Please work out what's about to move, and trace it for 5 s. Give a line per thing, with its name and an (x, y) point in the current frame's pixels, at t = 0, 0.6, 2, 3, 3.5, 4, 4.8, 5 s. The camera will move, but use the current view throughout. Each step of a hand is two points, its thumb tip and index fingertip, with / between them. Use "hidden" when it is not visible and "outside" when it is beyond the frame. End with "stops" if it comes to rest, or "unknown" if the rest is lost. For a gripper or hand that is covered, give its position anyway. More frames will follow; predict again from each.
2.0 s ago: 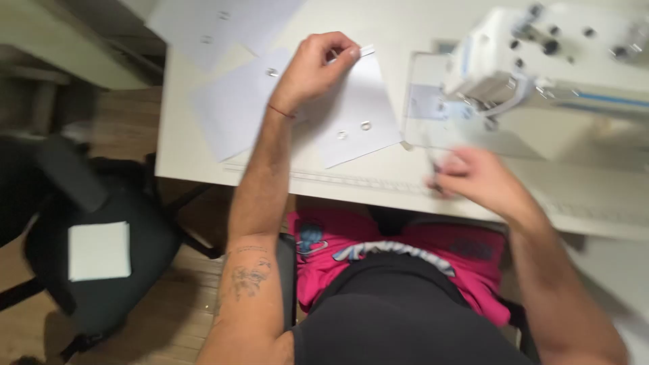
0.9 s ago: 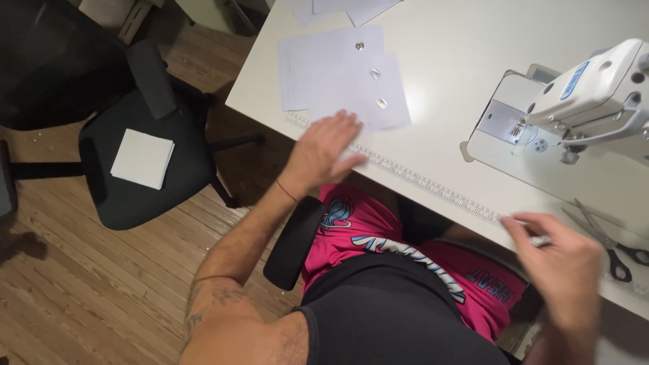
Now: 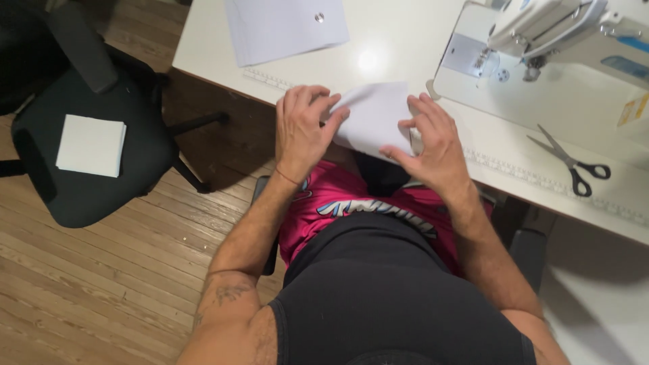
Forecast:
white fabric piece with two eyelets: (373, 118) (393, 103) (428, 129) (422, 114) (424, 115) (425, 112) (425, 93) (423, 84)
left hand: (350, 113)/(339, 102) (370, 74)/(349, 34) (412, 96)/(414, 85) (391, 83)/(394, 84) (405, 113)/(405, 79) (424, 126)/(415, 72) (432, 126)/(432, 82) (434, 115)/(432, 83)
right hand: (383, 145)/(404, 127) (448, 94)/(466, 71) (448, 105)/(447, 90) (455, 103)/(447, 95) (458, 106)/(449, 100) (458, 120)/(449, 107) (460, 142)/(446, 130) (438, 153)/(437, 131)

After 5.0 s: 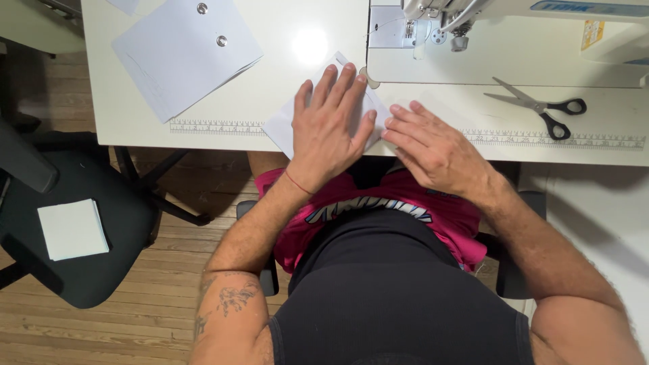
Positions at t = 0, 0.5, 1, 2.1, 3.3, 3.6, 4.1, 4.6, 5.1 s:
white fabric piece with two eyelets: (330, 116) (318, 105) (339, 98) (349, 78) (351, 72) (351, 74) (352, 76) (354, 73) (355, 69)
left hand: (373, 113)/(362, 76) (372, 102)/(366, 95) (396, 102)/(393, 93) (402, 87)/(403, 69) (403, 81)/(405, 62) (406, 89)/(406, 65) (408, 98)/(405, 70) (409, 94)/(406, 66) (411, 90)/(408, 62)
right hand: (393, 149)/(383, 129) (364, 173)/(364, 148) (375, 175)/(381, 149) (380, 160)/(390, 131) (381, 154)/(392, 122) (381, 159)/(393, 124) (540, 124)/(594, 88) (583, 115)/outside (589, 111)/(633, 81)

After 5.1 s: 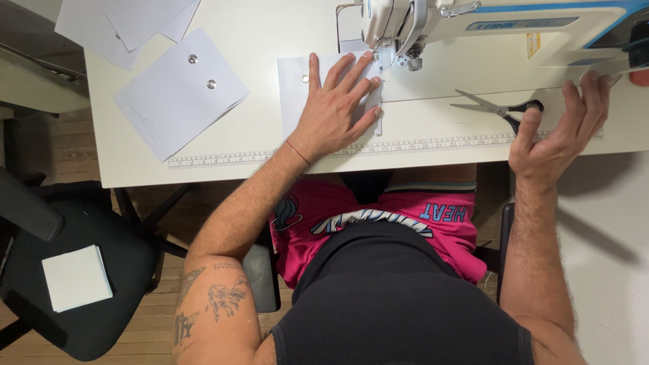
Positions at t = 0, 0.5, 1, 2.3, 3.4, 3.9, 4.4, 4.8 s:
white fabric piece with two eyelets: (329, 97) (329, 99) (328, 91) (324, 68) (319, 48) (318, 41) (318, 37) (318, 31)
left hand: (380, 110)/(374, 86) (378, 113)/(374, 90) (380, 105)/(373, 81) (375, 84)/(362, 50) (374, 66)/(360, 21) (375, 61)/(364, 15) (372, 64)/(359, 13) (373, 57)/(360, 12)
right hand: (534, 110)/(565, 81) (533, 104)/(553, 90) (530, 107)/(555, 87) (365, 140)/(373, 105) (368, 117)/(374, 85) (369, 109)/(374, 74) (375, 99)/(374, 65) (377, 93)/(377, 58)

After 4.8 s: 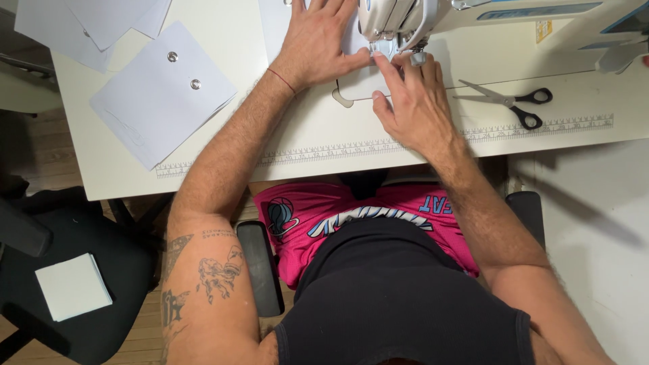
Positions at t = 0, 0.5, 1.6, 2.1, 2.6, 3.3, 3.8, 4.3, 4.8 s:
black-handled scissors: (508, 100) (508, 100) (508, 100) (508, 100) (508, 100) (507, 108) (499, 110) (483, 123) (472, 130)
white fabric piece with two eyelets: (312, 25) (313, 17) hidden hidden (296, 26) (305, 78) (295, 93) (304, 111) (306, 117)
left hand: (374, 52)/(357, 2) (368, 40)/outside unknown
right hand: (379, 93)/(379, 54) (545, 80)/(609, 46) (535, 92)/(594, 54) (566, 117)/(567, 109) (550, 131)/(550, 111) (522, 134)/(543, 112) (522, 133)/(507, 105) (502, 139)/(504, 130) (496, 146)/(502, 136)

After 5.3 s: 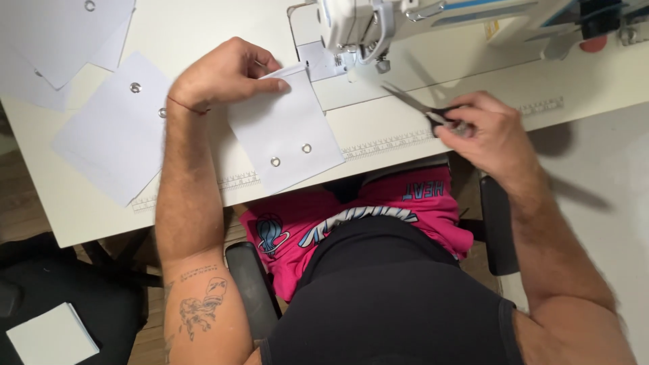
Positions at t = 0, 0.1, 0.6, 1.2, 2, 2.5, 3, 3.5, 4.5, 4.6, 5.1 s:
black-handled scissors: (426, 112) (403, 114) (332, 107) (315, 93) (346, 108) (417, 99) (490, 90) stops
white fabric piece with two eyelets: (285, 129) (285, 126) (273, 129) (263, 128) (242, 100) (148, 99) (41, 97) hidden hidden hidden hidden
white fabric piece with two eyelets: (119, 125) (119, 125) (119, 125) (119, 125) (119, 125) (119, 125) (191, 161) (289, 167) (255, 149) (255, 142) (262, 144)
left hand: (287, 88)/(279, 83) (287, 86)/(277, 83) (285, 85)/(274, 91) (284, 72)/(238, 87) (220, 49)/(229, 49) unknown
right hand: (438, 131)/(444, 113) (417, 142)/(424, 119) (348, 123)/(345, 149) (330, 107)/(330, 131) (358, 129)/(355, 142) unknown

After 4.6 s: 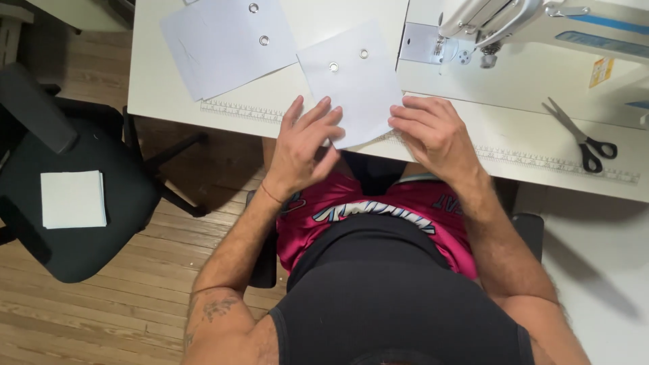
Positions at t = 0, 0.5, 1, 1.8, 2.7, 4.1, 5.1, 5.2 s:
white fabric piece with two eyelets: (352, 84) (347, 92) (351, 91) (347, 82) (346, 88) (386, 64) (397, 56) (396, 57)
left hand: (339, 142)/(341, 134) (351, 149)/(344, 145) (347, 141)/(338, 147) (348, 144)/(335, 150) (371, 152)/(398, 129) (423, 118)/(433, 88) (427, 115)/(437, 84) (427, 115)/(436, 84)
right hand: (394, 123)/(391, 123) (393, 133)/(397, 134) (391, 130)/(401, 135) (390, 126)/(422, 108) (401, 106)/(442, 87) (433, 86)/(435, 52) (434, 86)/(433, 58) (435, 87)/(433, 59)

